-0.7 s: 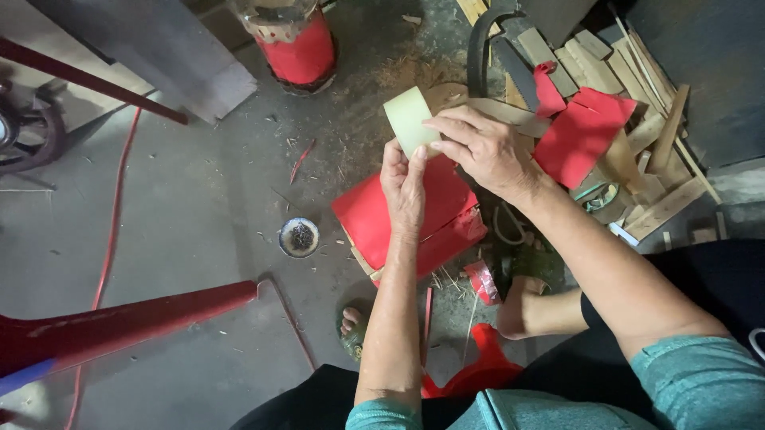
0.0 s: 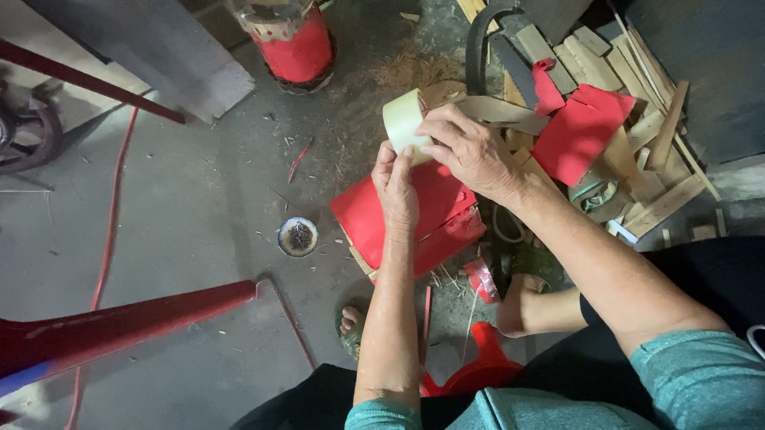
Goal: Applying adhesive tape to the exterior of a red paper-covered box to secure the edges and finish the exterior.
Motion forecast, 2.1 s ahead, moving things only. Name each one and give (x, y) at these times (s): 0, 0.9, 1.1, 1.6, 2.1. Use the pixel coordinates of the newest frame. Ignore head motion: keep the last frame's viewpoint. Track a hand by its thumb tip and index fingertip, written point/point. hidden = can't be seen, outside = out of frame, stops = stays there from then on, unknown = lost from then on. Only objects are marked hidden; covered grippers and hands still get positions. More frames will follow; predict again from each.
right hand: (422, 145)/(416, 133) (421, 137)/(405, 130) (419, 140)/(406, 138) (421, 131)/(415, 115) (421, 134)/(423, 128)

